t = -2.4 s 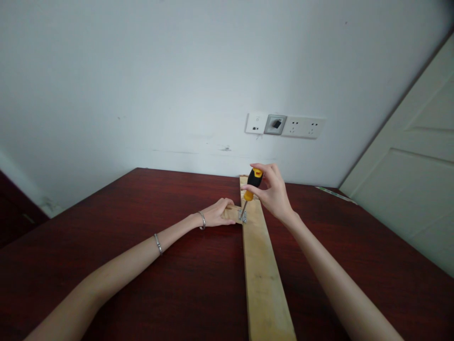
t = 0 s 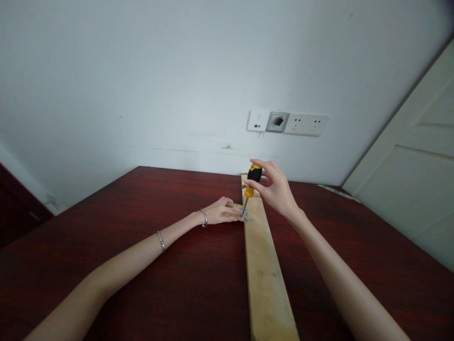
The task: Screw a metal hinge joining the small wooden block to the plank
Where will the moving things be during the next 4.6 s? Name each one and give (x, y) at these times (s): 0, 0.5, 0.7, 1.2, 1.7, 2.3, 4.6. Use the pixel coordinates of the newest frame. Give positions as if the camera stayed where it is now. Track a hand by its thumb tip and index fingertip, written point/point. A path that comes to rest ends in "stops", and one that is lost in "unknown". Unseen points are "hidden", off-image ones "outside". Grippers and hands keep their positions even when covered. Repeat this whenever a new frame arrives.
yellow and black screwdriver: (250, 189) (249, 188) (250, 188) (250, 188) (252, 185) (265, 177) (268, 206)
long wooden plank: (263, 259) (263, 259) (263, 259) (263, 259) (263, 259) (263, 259) (250, 247)
left hand: (237, 221)/(240, 216) (237, 220)/(240, 216) (236, 220)/(240, 216) (236, 220)/(240, 215) (236, 219)/(240, 215) (236, 221)/(241, 199) (245, 179)/(246, 181)
right hand: (248, 182)/(249, 161) (250, 181)/(251, 160) (249, 181)/(251, 162) (251, 181)/(250, 160) (251, 177)/(257, 160) (266, 167)/(276, 149) (257, 187)/(259, 189)

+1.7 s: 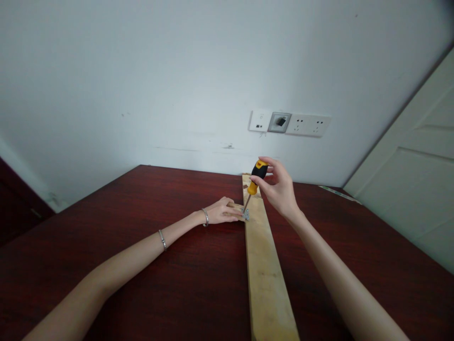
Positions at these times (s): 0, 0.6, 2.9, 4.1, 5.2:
yellow and black screwdriver: (254, 186) (267, 178) (269, 207) (289, 176) (251, 163)
long wooden plank: (264, 259) (264, 259) (252, 246) hidden (248, 238)
small wooden block with hinge: (237, 212) (235, 213) (227, 213) hidden (221, 211)
left hand: (236, 219)/(241, 215) (236, 221)/(242, 199) (246, 179)/(247, 182) unknown
right hand: (253, 177)/(259, 160) (268, 167)/(279, 149) (259, 187)/(260, 190) (289, 150)/(291, 140) (250, 150)/(259, 128)

